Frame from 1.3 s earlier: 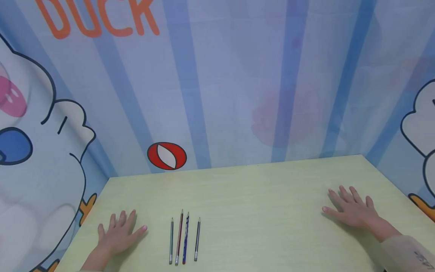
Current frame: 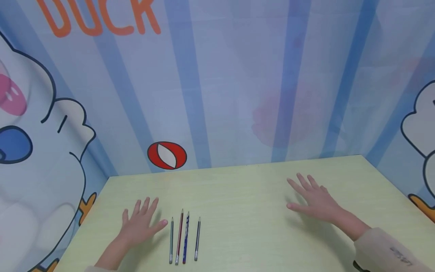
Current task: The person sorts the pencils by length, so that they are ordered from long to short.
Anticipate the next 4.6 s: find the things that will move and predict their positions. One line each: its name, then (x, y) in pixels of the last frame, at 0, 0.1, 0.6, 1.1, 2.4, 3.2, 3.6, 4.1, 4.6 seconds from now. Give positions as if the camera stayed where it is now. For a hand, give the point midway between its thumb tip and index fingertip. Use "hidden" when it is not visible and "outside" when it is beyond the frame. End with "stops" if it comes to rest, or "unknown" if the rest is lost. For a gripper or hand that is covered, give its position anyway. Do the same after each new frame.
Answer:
left hand: (166, 203) (168, 204) (176, 208) (179, 214) (183, 218) stops
right hand: (282, 187) (277, 188) (252, 191) (224, 203) (188, 218) (186, 223) stops

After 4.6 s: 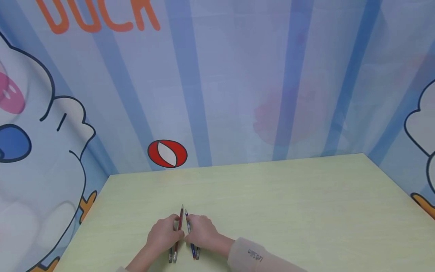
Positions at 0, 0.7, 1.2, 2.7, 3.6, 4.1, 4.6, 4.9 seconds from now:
red striped pencil: (179, 233) (192, 217) (214, 215) (246, 208) (250, 208) stops
blue patterned pencil: (190, 233) (201, 219) (221, 213) (257, 221) (266, 221) (265, 215) (264, 207) (262, 203)
left hand: (184, 219) (194, 207) (215, 205) (245, 198) (248, 200) stops
right hand: (188, 222) (202, 212) (220, 208) (252, 215) (261, 214) (260, 208) (260, 200) (257, 194)

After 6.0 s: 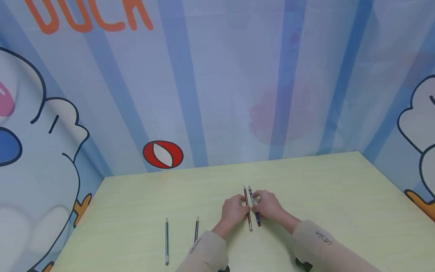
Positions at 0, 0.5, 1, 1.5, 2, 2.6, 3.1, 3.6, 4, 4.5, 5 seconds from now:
left hand: (245, 198) (245, 198) (245, 198) (245, 198) (243, 198) (234, 208) (215, 214) (189, 212) (174, 216) (172, 222) (171, 223)
right hand: (249, 198) (249, 200) (249, 200) (249, 200) (250, 202) (243, 212) (228, 219) (206, 221) (197, 222) stops

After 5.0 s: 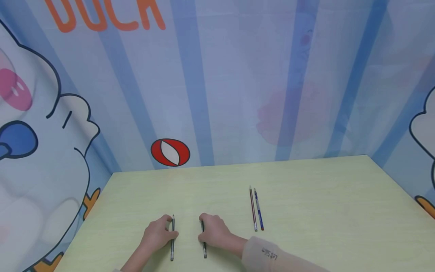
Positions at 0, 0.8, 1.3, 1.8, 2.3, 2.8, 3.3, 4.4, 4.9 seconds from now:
green striped pencil: (173, 237) (171, 237) (178, 228) (201, 218) (224, 221) (231, 223) (240, 218) (269, 204) (273, 208)
black striped pencil: (204, 236) (205, 235) (209, 227) (221, 217) (231, 221) (236, 223) (248, 223) (282, 211) (285, 210)
left hand: (177, 220) (175, 219) (182, 211) (203, 202) (224, 205) (231, 207) (238, 202) (265, 192) (268, 193)
right hand: (201, 222) (202, 221) (207, 213) (219, 206) (228, 212) (232, 215) (243, 215) (277, 202) (279, 201)

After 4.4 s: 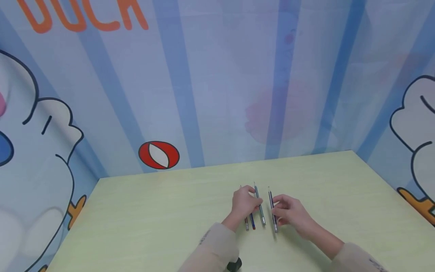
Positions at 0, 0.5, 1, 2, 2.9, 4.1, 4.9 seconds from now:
black striped pencil: (273, 209) (275, 209) (277, 209) (281, 209) (272, 203) (264, 204) (262, 209)
right hand: (267, 201) (269, 200) (271, 200) (274, 201) (266, 194) (258, 195) (256, 200)

